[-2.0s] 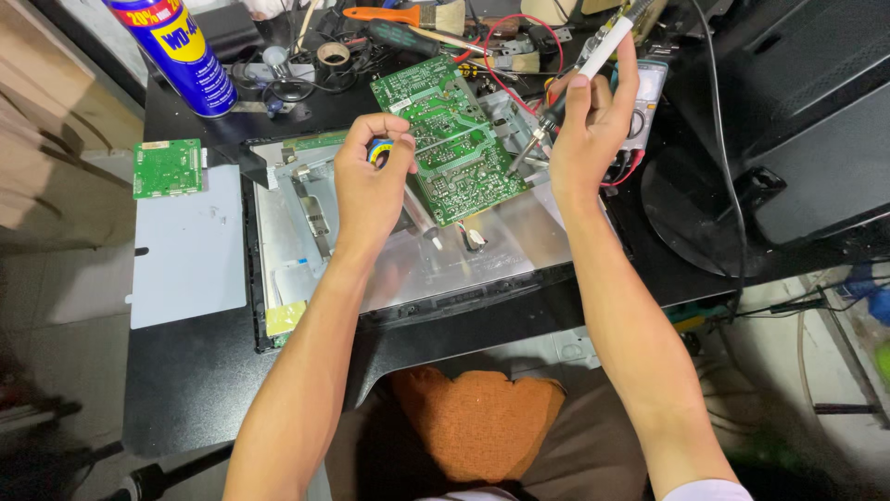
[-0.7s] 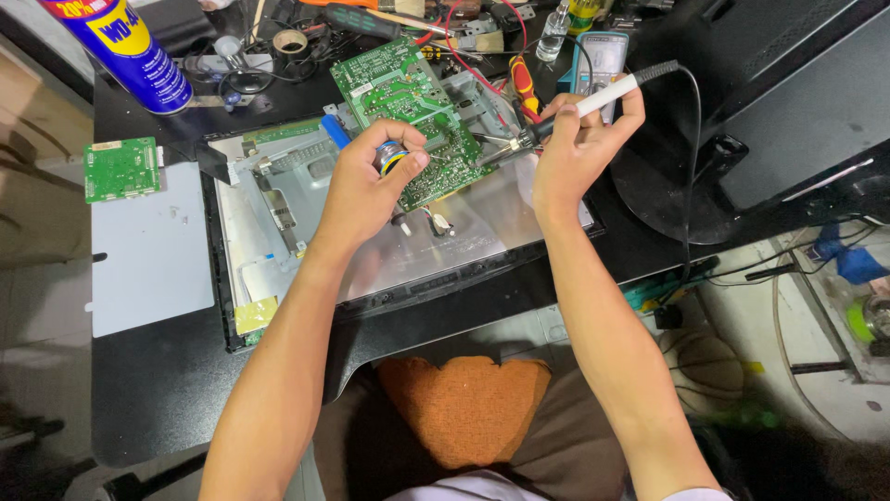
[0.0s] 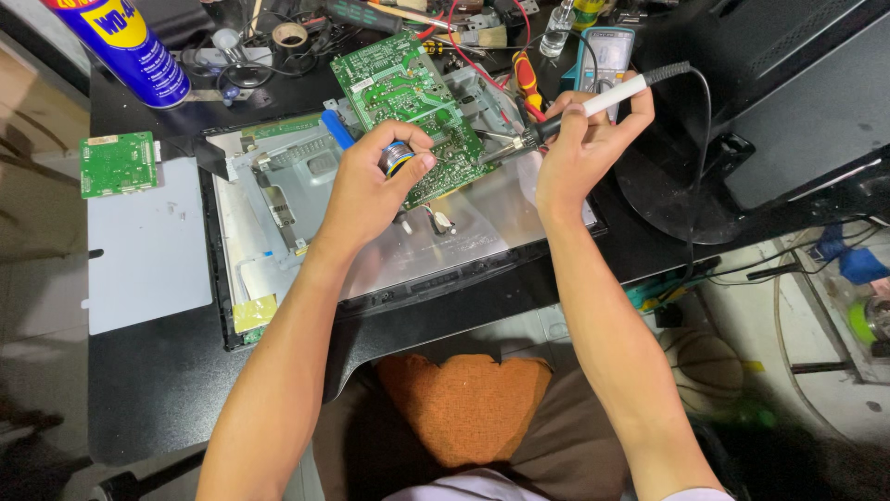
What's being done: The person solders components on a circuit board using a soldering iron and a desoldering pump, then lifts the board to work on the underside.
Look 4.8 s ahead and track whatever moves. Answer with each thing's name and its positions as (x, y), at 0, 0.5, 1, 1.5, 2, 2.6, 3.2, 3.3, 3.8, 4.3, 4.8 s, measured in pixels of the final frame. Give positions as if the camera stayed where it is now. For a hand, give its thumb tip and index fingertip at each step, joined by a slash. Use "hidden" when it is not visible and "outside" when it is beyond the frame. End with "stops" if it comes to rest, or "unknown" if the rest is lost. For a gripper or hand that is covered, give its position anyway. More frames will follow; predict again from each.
white and black soldering iron: (576, 113) (579, 113) (588, 112) (584, 96) (576, 90) (578, 96) (590, 101) (590, 104) (586, 132) (582, 156) (579, 158)
blue and yellow solder wire spool: (399, 159) (400, 160) (370, 144) (313, 138) (281, 147) (307, 185) hidden hidden hidden (310, 184) (310, 184)
blue and silver desoldering pump: (346, 141) (346, 141) (346, 141) (346, 141) (346, 141) (346, 141) (346, 141) (358, 168) (326, 82) (359, 78) (361, 87)
left hand: (434, 161)/(425, 146) (435, 162)/(427, 148) (407, 133)/(399, 123) (321, 127)/(311, 112) (278, 141)/(284, 128) (310, 180)/(323, 174) (390, 160)/(365, 138) (377, 156)/(360, 128) (332, 77)/(332, 50) (314, 44)/(353, 31) (315, 58)/(349, 42)
right hand: (577, 107)/(630, 74) (577, 108)/(630, 75) (592, 102)/(643, 76) (589, 90)/(642, 72) (583, 89)/(632, 74) (581, 85)/(627, 72) (591, 92)/(615, 78) (593, 94)/(618, 83) (589, 115)/(617, 113) (581, 138)/(611, 139) (577, 140)/(608, 140)

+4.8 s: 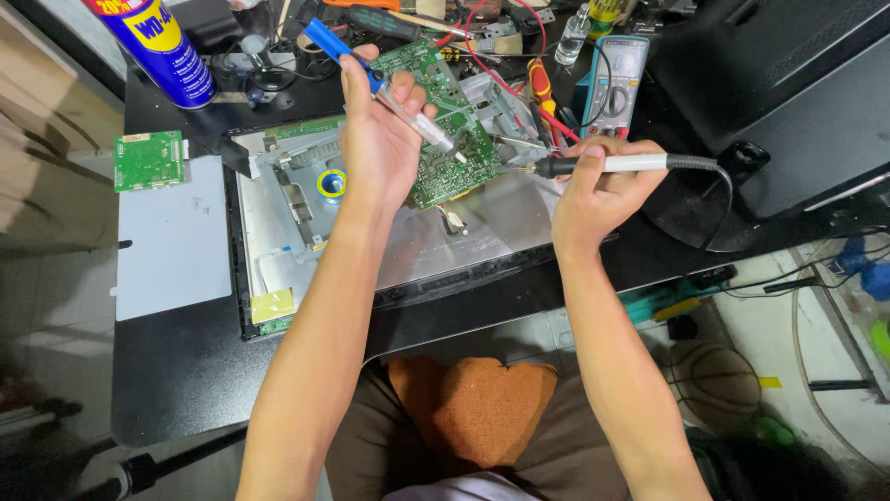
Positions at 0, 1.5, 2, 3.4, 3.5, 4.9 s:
white and black soldering iron: (595, 164) (593, 165) (592, 165) (547, 141) (535, 141) (550, 131)
blue and silver desoldering pump: (385, 92) (420, 94) (421, 96) (438, 96) (437, 95) (358, 89)
left hand: (342, 64)/(374, 49) (421, 76)/(415, 55) (427, 79)/(423, 56) (468, 92)/(464, 48) (466, 92)/(461, 50) (335, 56)/(348, 37)
right hand: (593, 146)/(625, 146) (589, 145)/(621, 145) (590, 145)/(621, 146) (526, 152)/(532, 138) (505, 156)/(515, 141) (538, 138)/(541, 112)

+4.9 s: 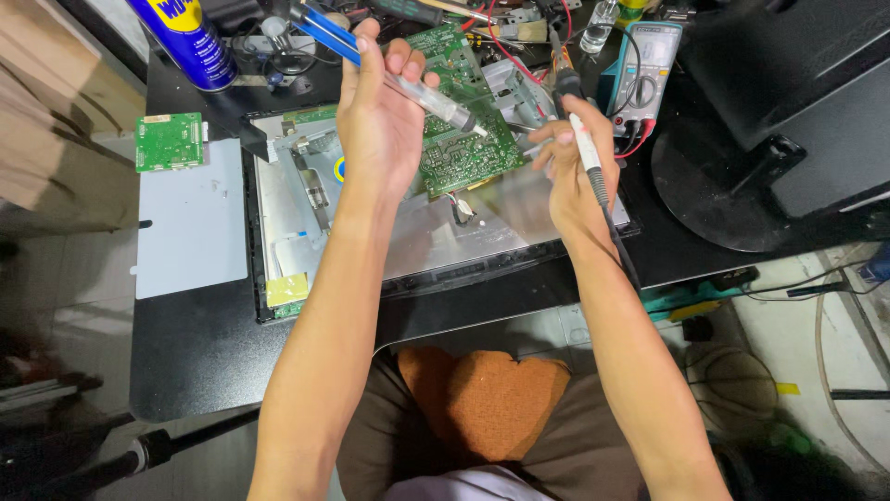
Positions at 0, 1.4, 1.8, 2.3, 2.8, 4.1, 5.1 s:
white and black soldering iron: (577, 122) (604, 105) (603, 101) (601, 104) (601, 107) (626, 165) (619, 166)
blue and silver desoldering pump: (384, 72) (133, 104) (132, 118) (87, 102) (117, 120) (352, 54) (394, 85)
left hand: (361, 40)/(375, 21) (101, 77)/(146, 104) (95, 92)/(134, 108) (85, 80)/(92, 74) (35, 91)/(137, 118) (344, 45)/(339, 20) (383, 75)/(383, 55)
right hand: (564, 130)/(568, 102) (600, 119)/(606, 91) (604, 117)/(604, 85) (603, 124)/(608, 96) (604, 125)/(607, 98) (636, 149)/(616, 156) (621, 150)/(608, 155)

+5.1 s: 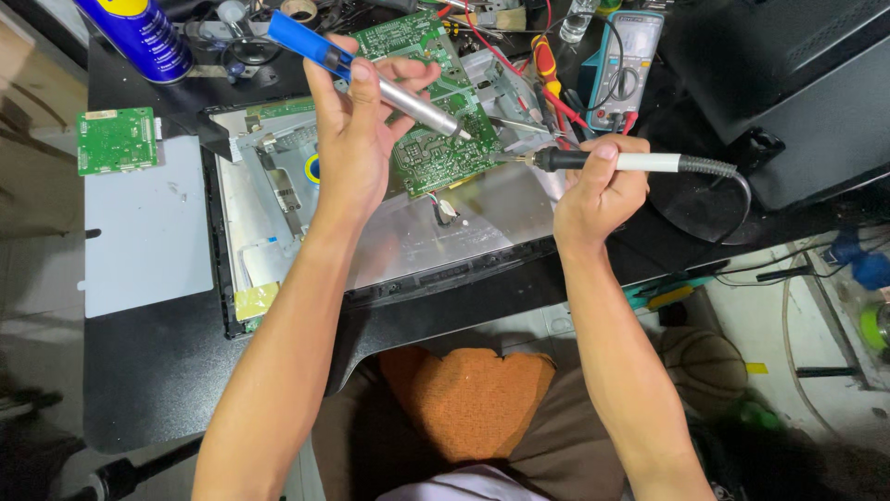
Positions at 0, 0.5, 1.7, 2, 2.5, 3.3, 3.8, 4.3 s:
white and black soldering iron: (606, 161) (606, 161) (612, 160) (626, 163) (613, 161) stops
blue and silver desoldering pump: (370, 78) (390, 85) (410, 91) (380, 75) (287, 85) (259, 87) (283, 85) (286, 84)
left hand: (357, 67)/(356, 45) (387, 78)/(387, 55) (419, 83)/(412, 73) (376, 70)/(367, 38) (139, 37)/(276, 82) (132, 40)/(249, 80) (249, 59)/(273, 77) (239, 51)/(280, 69)
right hand: (608, 146)/(594, 150) (608, 143)/(593, 149) (617, 141)/(599, 148) (637, 147)/(614, 152) (616, 146)/(599, 153) stops

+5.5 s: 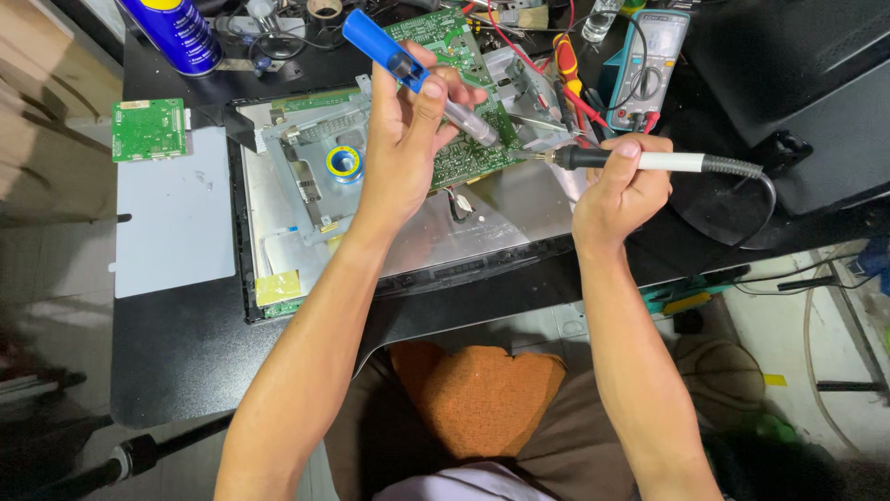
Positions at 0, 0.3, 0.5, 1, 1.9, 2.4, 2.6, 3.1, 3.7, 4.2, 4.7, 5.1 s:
white and black soldering iron: (629, 160) (628, 160) (627, 159) (627, 158) (633, 145) (650, 119) (637, 100) (639, 97) (640, 83) (626, 136) (633, 170) (618, 170)
blue and silver desoldering pump: (424, 81) (424, 81) (427, 82) (438, 87) (254, 69) (107, 67) (110, 93) (113, 96) (91, 105) (267, 93) (375, 82) (399, 66)
left hand: (434, 84)/(431, 64) (436, 85)/(435, 63) (439, 87)/(437, 64) (457, 92)/(455, 73) (146, 38)/(263, 66) (78, 49)/(140, 86) (83, 65)/(130, 76) (85, 73)/(123, 80) (60, 80)/(100, 86) (244, 72)/(250, 44) (360, 72)/(362, 48) (387, 54)/(386, 37)
right hand: (631, 142)/(615, 149) (630, 141)/(613, 149) (630, 142)/(614, 147) (631, 140)/(613, 148) (634, 138)/(631, 123) (660, 132)/(649, 122) (664, 134)/(629, 151) (664, 134)/(631, 149) (665, 114)/(631, 138) (625, 124)/(623, 122) (633, 153)/(627, 154) (617, 157)/(611, 154)

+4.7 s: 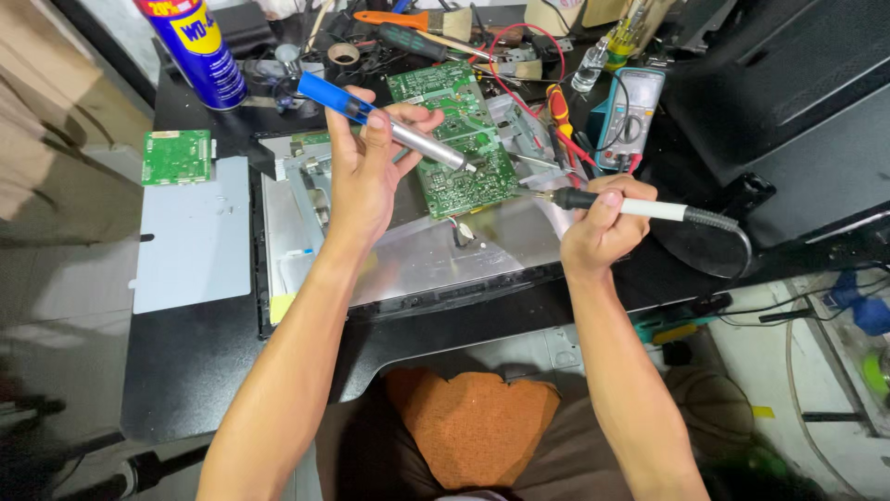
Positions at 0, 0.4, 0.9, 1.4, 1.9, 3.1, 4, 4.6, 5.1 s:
white and black soldering iron: (615, 205) (601, 205) (597, 211) (590, 213) (589, 213) (606, 213) (618, 200) (599, 210) (592, 211)
blue and silver desoldering pump: (385, 124) (406, 110) (412, 114) (423, 117) (430, 120) (366, 110) (169, 133) (364, 120) (406, 120)
left hand: (373, 115)/(374, 95) (396, 100)/(395, 86) (405, 106)/(410, 89) (423, 111)/(424, 91) (430, 115)/(431, 97) (331, 73)/(355, 76) (115, 101)/(162, 108) (350, 112)/(364, 99) (400, 115)/(410, 105)
right hand: (614, 190)/(609, 191) (600, 193)/(595, 190) (592, 199)/(596, 196) (584, 201)/(591, 199) (582, 201)/(589, 200) (605, 201)/(602, 202) (616, 190)/(604, 198) (596, 198)/(597, 197) (588, 199)/(591, 196)

